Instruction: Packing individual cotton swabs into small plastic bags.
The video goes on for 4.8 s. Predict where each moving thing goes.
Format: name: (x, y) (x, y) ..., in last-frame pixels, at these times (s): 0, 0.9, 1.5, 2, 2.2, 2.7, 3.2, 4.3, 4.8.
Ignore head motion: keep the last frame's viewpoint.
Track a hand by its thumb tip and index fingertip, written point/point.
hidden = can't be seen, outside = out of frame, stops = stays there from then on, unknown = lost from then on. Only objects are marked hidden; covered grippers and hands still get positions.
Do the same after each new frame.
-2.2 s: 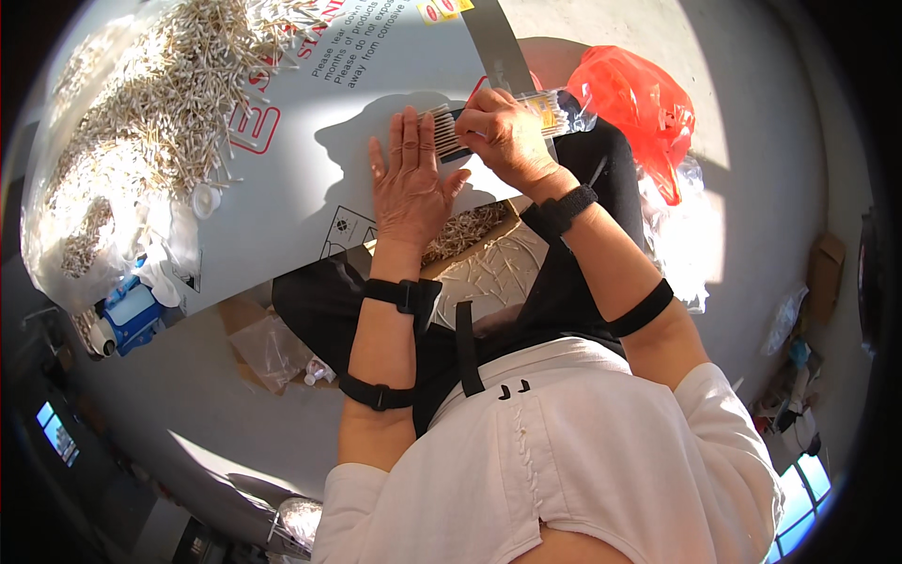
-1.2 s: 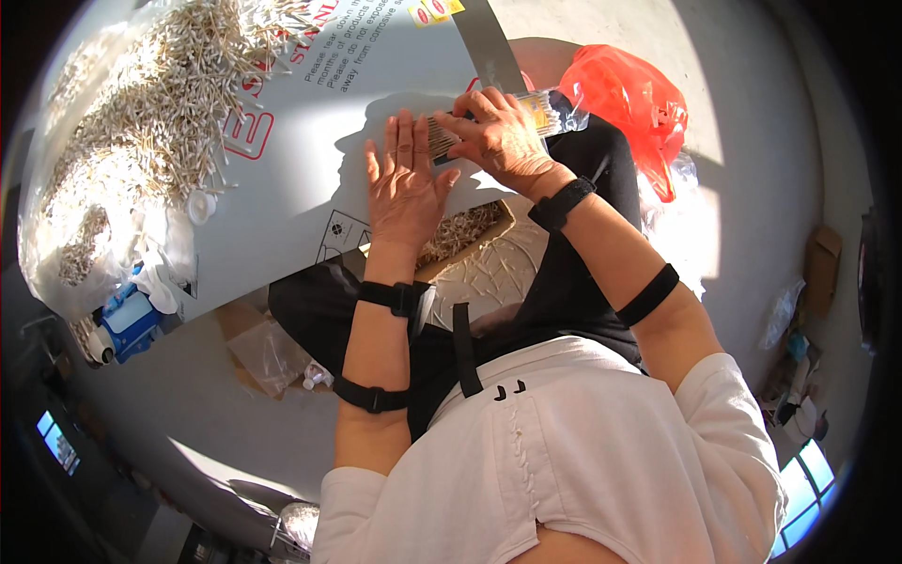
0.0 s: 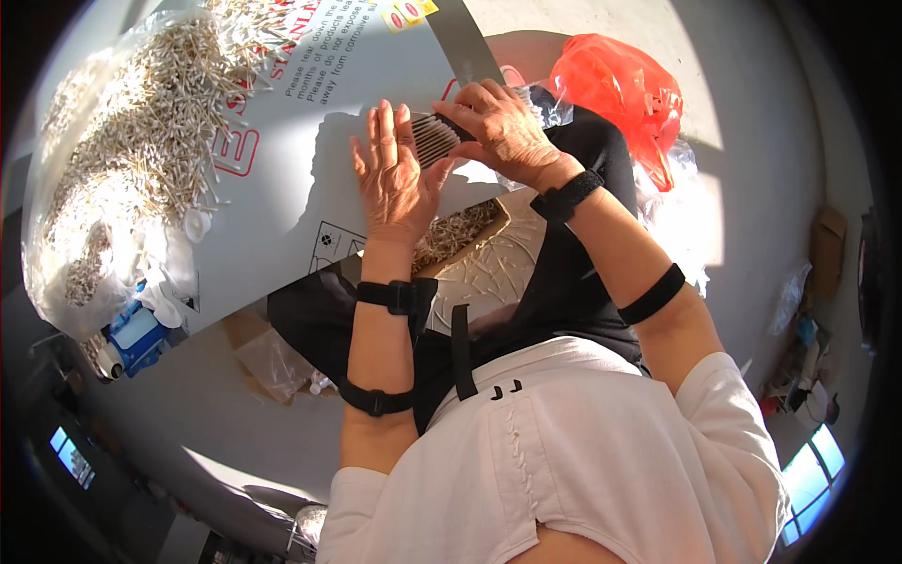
small clear plastic bag with yellow label: (533, 103) (533, 103) (533, 103) (533, 103) (533, 103) (514, 112) stops
dark rectangular guide sheet: (451, 134) (451, 134) (451, 134) (451, 134) (451, 134) (451, 134) (451, 134) (415, 132) (412, 136)
bunch of wooden cotton swabs: (430, 138) (459, 132) (459, 133) (459, 129) (461, 132) (472, 128) stops
left hand: (454, 156)/(399, 109) (480, 157)/(430, 108) (484, 156)/(432, 107) (482, 158)/(437, 105) (485, 160)/(439, 106) (490, 157)/(442, 103) (504, 152)/(460, 97) (456, 114)/(430, 84) (498, 149)/(457, 98)
right hand: (454, 151)/(437, 108) (465, 127)/(466, 114) (471, 120)/(475, 121) (471, 130)/(456, 102) (479, 145)/(453, 106) (499, 109)/(488, 76) (495, 110)/(482, 79) (522, 86)/(508, 81) (518, 83)/(503, 91)

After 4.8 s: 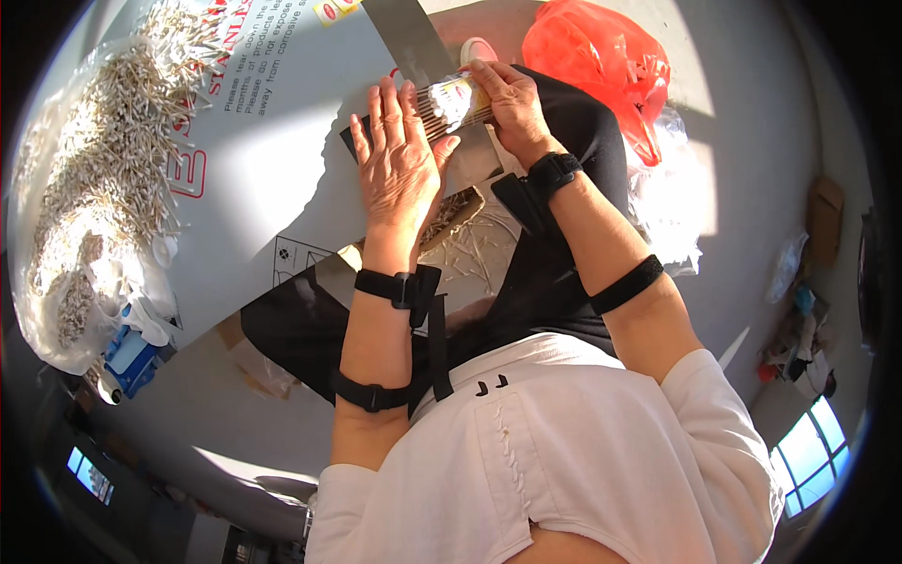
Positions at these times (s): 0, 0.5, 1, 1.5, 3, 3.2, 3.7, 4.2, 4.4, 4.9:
small clear plastic bag with yellow label: (464, 99) (461, 98) (460, 97) (460, 99) (493, 87) (495, 83) (482, 90) stops
dark rectangular guide sheet: (352, 138) (362, 142) (365, 142) (363, 144) (414, 117) stops
bunch of wooden cotton swabs: (430, 111) (428, 109) (440, 103) (446, 105) (480, 93) (481, 89) (467, 97) stops
left hand: (456, 136)/(405, 86) (412, 98)/(376, 63) (458, 114)/(417, 66) (411, 85)/(394, 58) (485, 168)/(423, 114) (511, 160)/(445, 105) (373, 152)/(334, 127) (189, 116)/(188, 111) (209, 112)/(206, 112) (192, 88)/(186, 95)
right hand: (476, 61)/(460, 70) (478, 59)/(463, 70) (478, 59)/(465, 69) (479, 62)/(466, 68) (512, 45)/(496, 72) (515, 44)/(501, 72) (497, 50)/(514, 31) (368, 183)/(371, 176) stops

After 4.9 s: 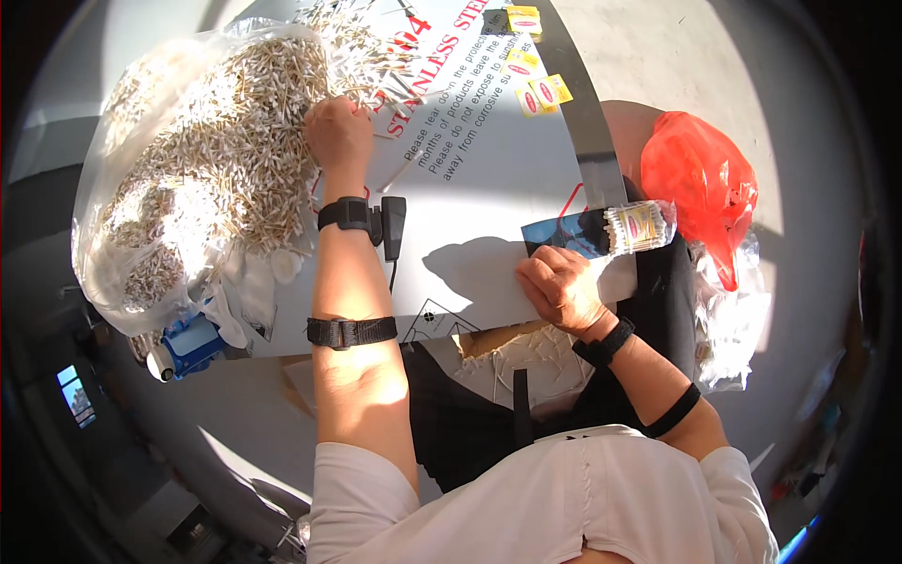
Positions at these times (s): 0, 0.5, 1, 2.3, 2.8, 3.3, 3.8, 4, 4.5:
bunch of wooden cotton swabs: (361, 107) (454, 199) (463, 203) (495, 211) (494, 214) (491, 222) (488, 232) (492, 217) (502, 221)
left hand: (363, 108)/(353, 112) (435, 182)/(430, 179) (403, 179)/(399, 174) (471, 211)/(482, 193) (456, 203)/(454, 198) (439, 219)/(433, 220) (451, 243)/(451, 227) (461, 230)/(464, 217) (475, 216)/(479, 196)
right hand: (525, 275)/(531, 271) (527, 271)/(533, 266) (502, 239)/(489, 222) (512, 229)/(526, 214) (527, 243)/(529, 238) (527, 252)/(533, 244) (524, 254)/(530, 251) (521, 258)/(528, 255) (515, 250)/(519, 239)

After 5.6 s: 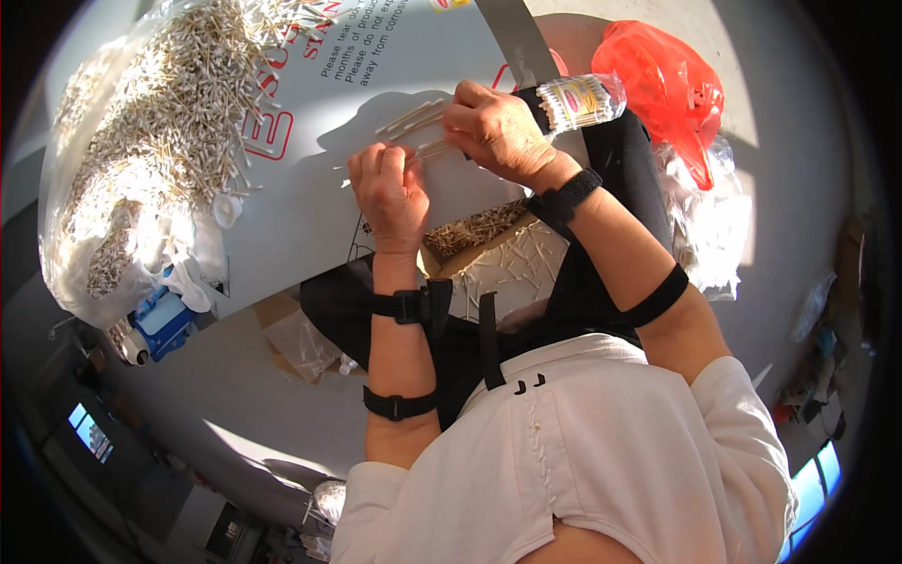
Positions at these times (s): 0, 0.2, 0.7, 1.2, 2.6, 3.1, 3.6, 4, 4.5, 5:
left hand: (416, 164)/(411, 155) (420, 173)/(416, 159) (390, 123)/(358, 102) (381, 103)/(366, 93) (385, 103)/(379, 106) (407, 108)/(397, 97) (390, 113)/(389, 112) (401, 116)/(399, 104) (390, 117)/(389, 114) (391, 111)/(394, 111)
right hand: (453, 136)/(459, 127) (465, 148)/(465, 134) (456, 94)/(450, 65) (463, 94)/(459, 74) (458, 103)/(456, 85) stops

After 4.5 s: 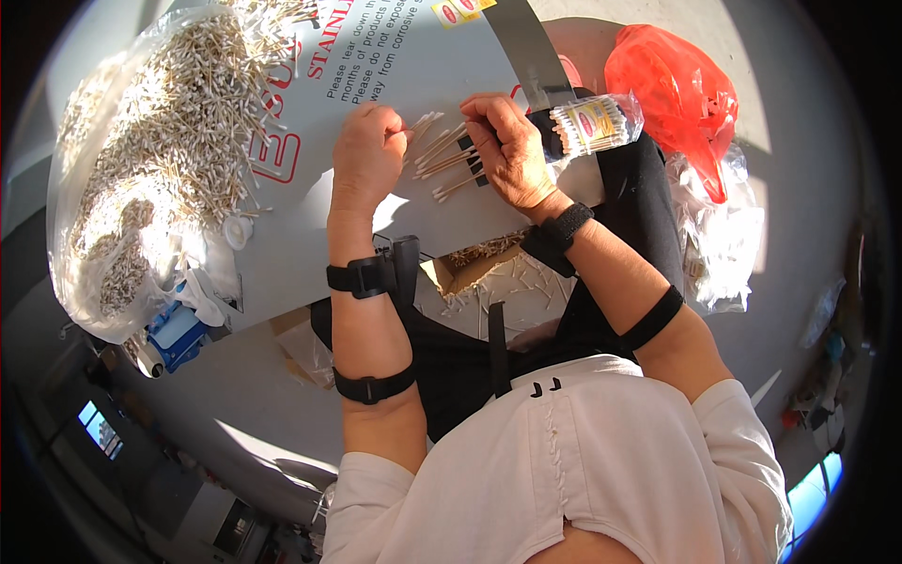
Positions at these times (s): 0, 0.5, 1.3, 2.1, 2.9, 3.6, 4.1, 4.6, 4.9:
small pinch of wooden cotton swabs: (420, 125) (420, 124) (433, 118) (413, 99) (413, 128) hidden hidden hidden hidden
left hand: (399, 139)/(397, 135) (399, 133)/(402, 133) (419, 119)/(418, 115) (408, 110)/(402, 112) (398, 136)/(396, 128) (426, 167)/(401, 135) (437, 191)/(442, 183) (403, 122)/(403, 124) (405, 129)/(403, 129)
right hand: (473, 125)/(469, 109) (472, 121)/(469, 107) (470, 122)/(468, 107) (469, 120)/(465, 109) (477, 114)/(473, 104) (474, 127)/(463, 103) (508, 123)/(500, 104) (503, 124)/(491, 107) (499, 124)/(487, 107)

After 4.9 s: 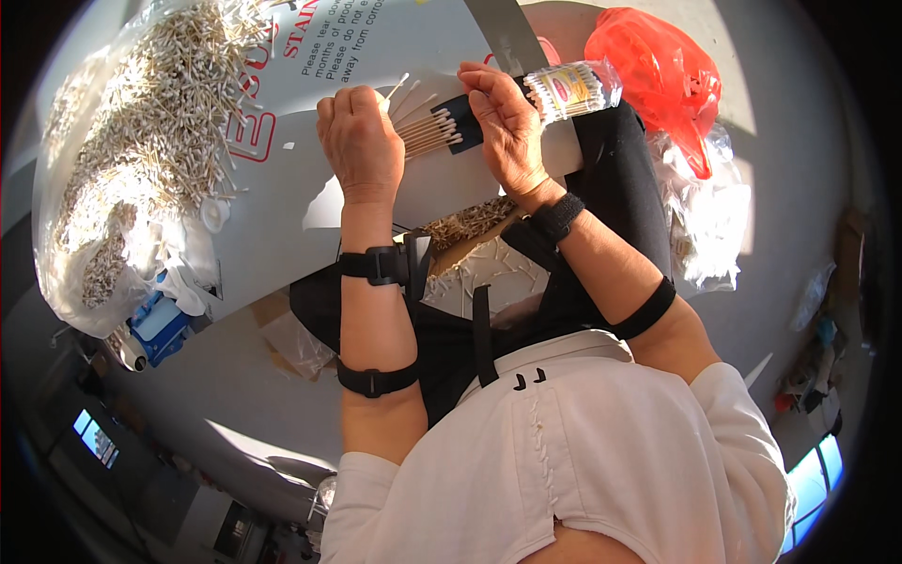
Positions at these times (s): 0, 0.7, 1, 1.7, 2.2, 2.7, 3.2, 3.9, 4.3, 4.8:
left hand: (378, 104)/(375, 104) (389, 138)/(362, 110) (429, 195)/(421, 179) (401, 117)/(370, 93) (295, 63)/(291, 64) (295, 12)/(286, 19) (368, 101)/(362, 98) (375, 123)/(346, 104) (433, 156)/(405, 106) (441, 159)/(409, 99)
right hand: (471, 93)/(459, 78) (447, 106)/(438, 85) (478, 95)/(459, 78) (461, 97)/(450, 73) (469, 99)/(459, 83) (469, 106)/(458, 86) (467, 92)/(459, 75) (453, 101)/(448, 74) (470, 97)/(462, 73) (473, 96)/(465, 72)

